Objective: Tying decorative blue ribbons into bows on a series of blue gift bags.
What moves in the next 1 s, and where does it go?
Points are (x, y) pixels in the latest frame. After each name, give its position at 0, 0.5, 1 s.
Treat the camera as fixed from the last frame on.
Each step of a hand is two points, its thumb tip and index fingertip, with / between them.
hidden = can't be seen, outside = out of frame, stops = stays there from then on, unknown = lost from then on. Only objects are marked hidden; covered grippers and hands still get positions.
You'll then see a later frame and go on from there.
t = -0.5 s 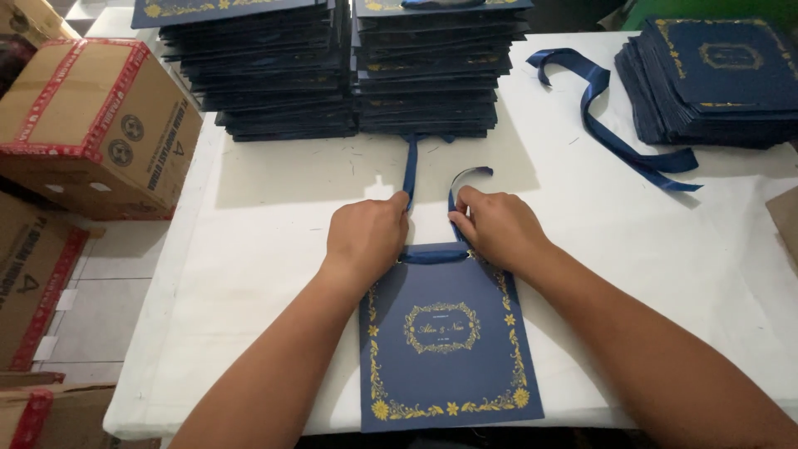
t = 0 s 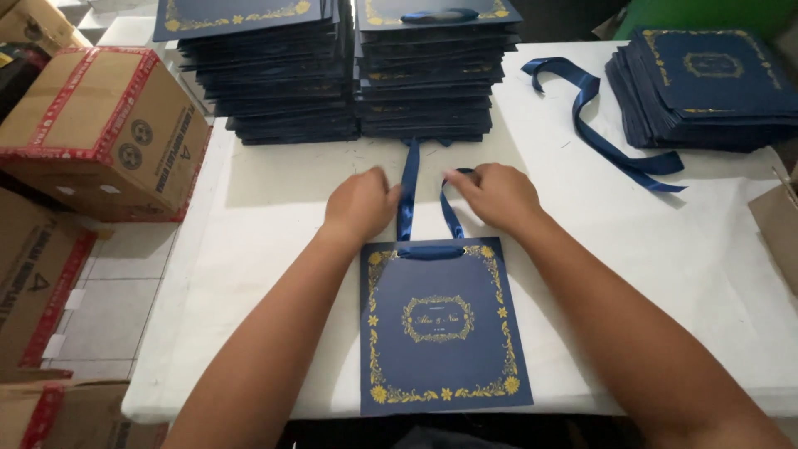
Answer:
blue satin ribbon threaded through gift bag: (430, 247) (433, 221) (433, 195)
left hand: (400, 187)/(384, 194) (424, 146)/(419, 135) (428, 155)/(432, 157)
right hand: (443, 170)/(469, 195) (457, 153)/(453, 155) (443, 153)/(440, 153)

